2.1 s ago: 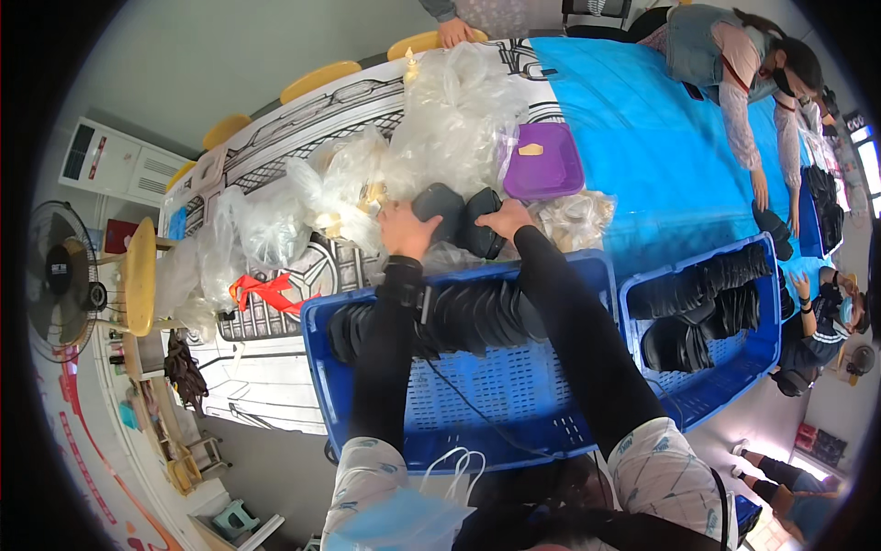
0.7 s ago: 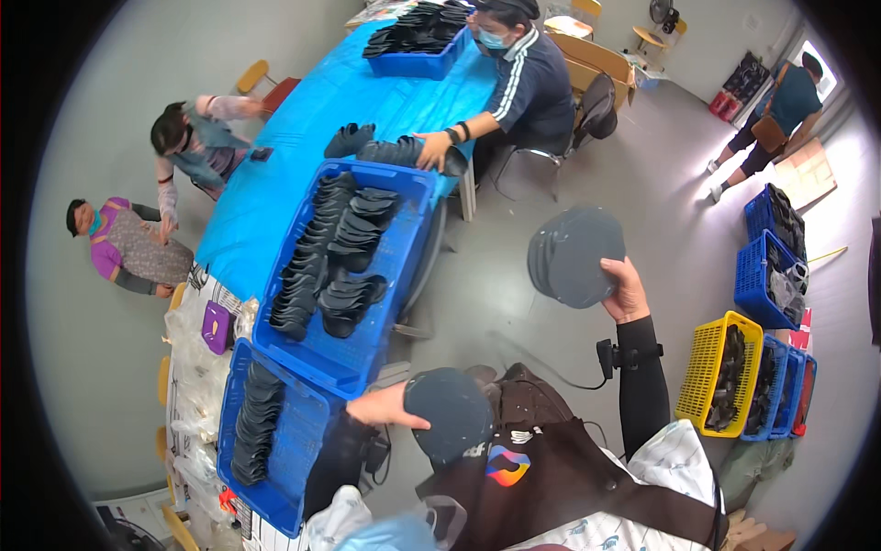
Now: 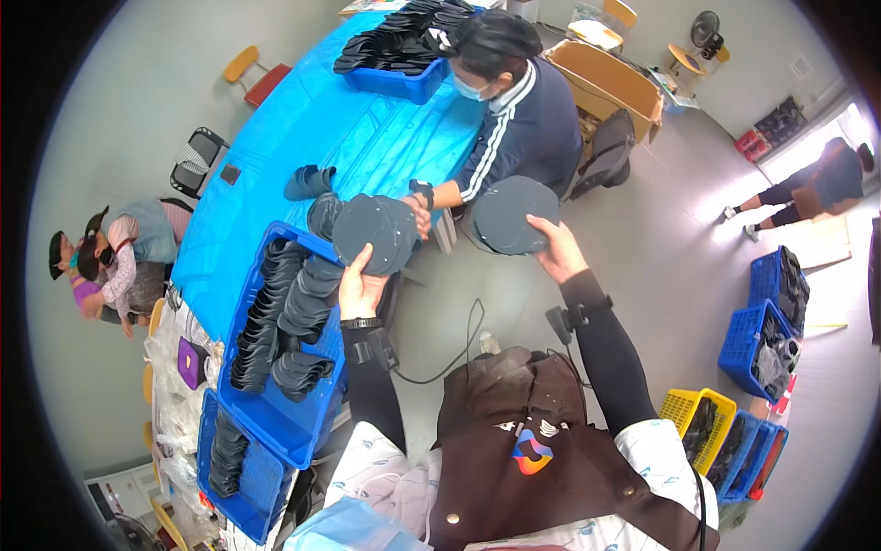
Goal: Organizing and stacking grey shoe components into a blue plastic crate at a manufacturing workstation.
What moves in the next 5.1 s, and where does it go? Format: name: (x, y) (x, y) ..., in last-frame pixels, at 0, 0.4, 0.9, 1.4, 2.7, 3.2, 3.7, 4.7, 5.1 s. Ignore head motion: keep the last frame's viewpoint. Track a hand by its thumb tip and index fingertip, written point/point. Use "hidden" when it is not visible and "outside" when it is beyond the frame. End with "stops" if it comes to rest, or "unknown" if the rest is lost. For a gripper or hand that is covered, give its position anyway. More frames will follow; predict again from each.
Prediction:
stack of dark grey oval shoe pieces: (374, 234) (333, 221) (312, 164) (315, 124) (339, 105) (316, 104) (312, 106) (322, 94) (322, 94)
stack of dark grey oval shoe pieces: (516, 215) (447, 138) (451, 101) (432, 97) (455, 115) (505, 46) stops
left hand: (372, 245)/(372, 230) (327, 233)/(329, 226) (304, 178)/(303, 176) (307, 132)/(307, 133) (337, 108)/(330, 108) (315, 97)/(305, 110) (306, 110)/(294, 130) (465, 159)/(461, 157) (485, 149)/(483, 148)
right hand: (533, 213)/(528, 203) (450, 135)/(455, 137) (452, 104)/(456, 103) (444, 108)/(442, 108) (458, 112)/(456, 101) (466, 136)/(463, 132) (446, 124)/(441, 120) (587, 156)/(581, 154) (567, 146)/(559, 137)

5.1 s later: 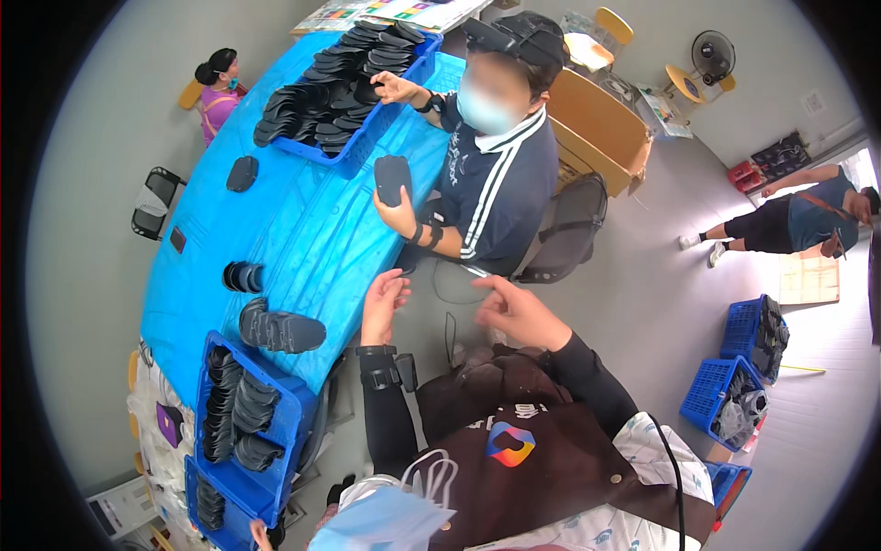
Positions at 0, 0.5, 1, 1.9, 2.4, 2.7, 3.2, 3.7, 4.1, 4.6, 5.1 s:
left hand: (400, 278)/(401, 269) (389, 287)/(392, 276) (410, 283)/(413, 274) (405, 291)/(409, 283) (398, 298)/(403, 288) (393, 301)/(399, 293) (417, 283)/(420, 272) (454, 257)/(449, 238) (447, 257)/(448, 242) (464, 265)/(464, 254) (553, 272)/(552, 264)
right hand: (485, 312)/(478, 292) (493, 267)/(479, 247) (469, 273)/(426, 229) (440, 343)/(401, 356) (431, 356)/(402, 285) (437, 309)/(402, 265) (482, 293)/(478, 269) (555, 324)/(550, 326) (534, 384)/(526, 372) (618, 386)/(586, 340) (668, 289)/(659, 278)

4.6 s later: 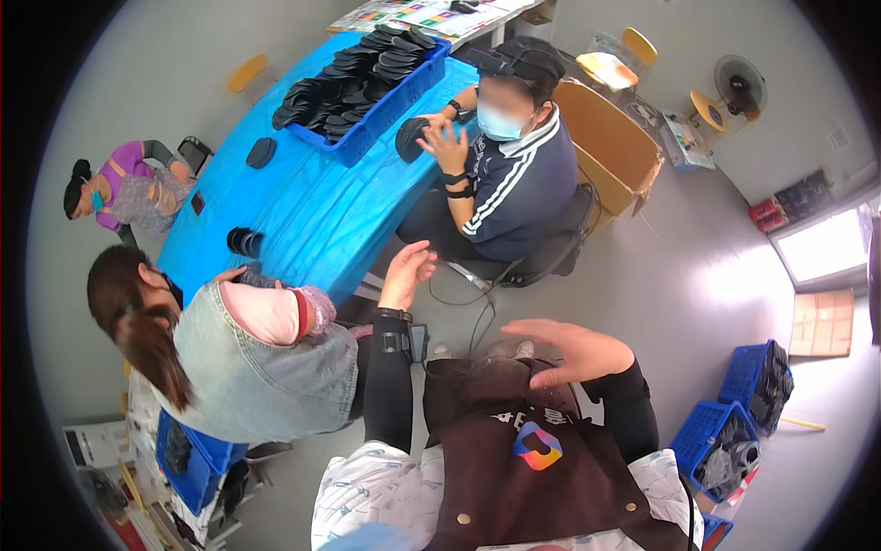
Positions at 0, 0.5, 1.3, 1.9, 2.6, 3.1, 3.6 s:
left hand: (424, 248)/(428, 238) (511, 266)/(515, 259) (489, 211)/(471, 194) (440, 226)/(431, 214) (471, 230)/(468, 217) (627, 276)/(628, 271) (624, 200)/(623, 198)
right hand: (535, 383)/(509, 326) (631, 297)/(624, 285) (585, 251)/(580, 216) (480, 380)/(403, 361) (696, 343)/(678, 353) (725, 362)/(720, 359) (757, 260)/(753, 259)

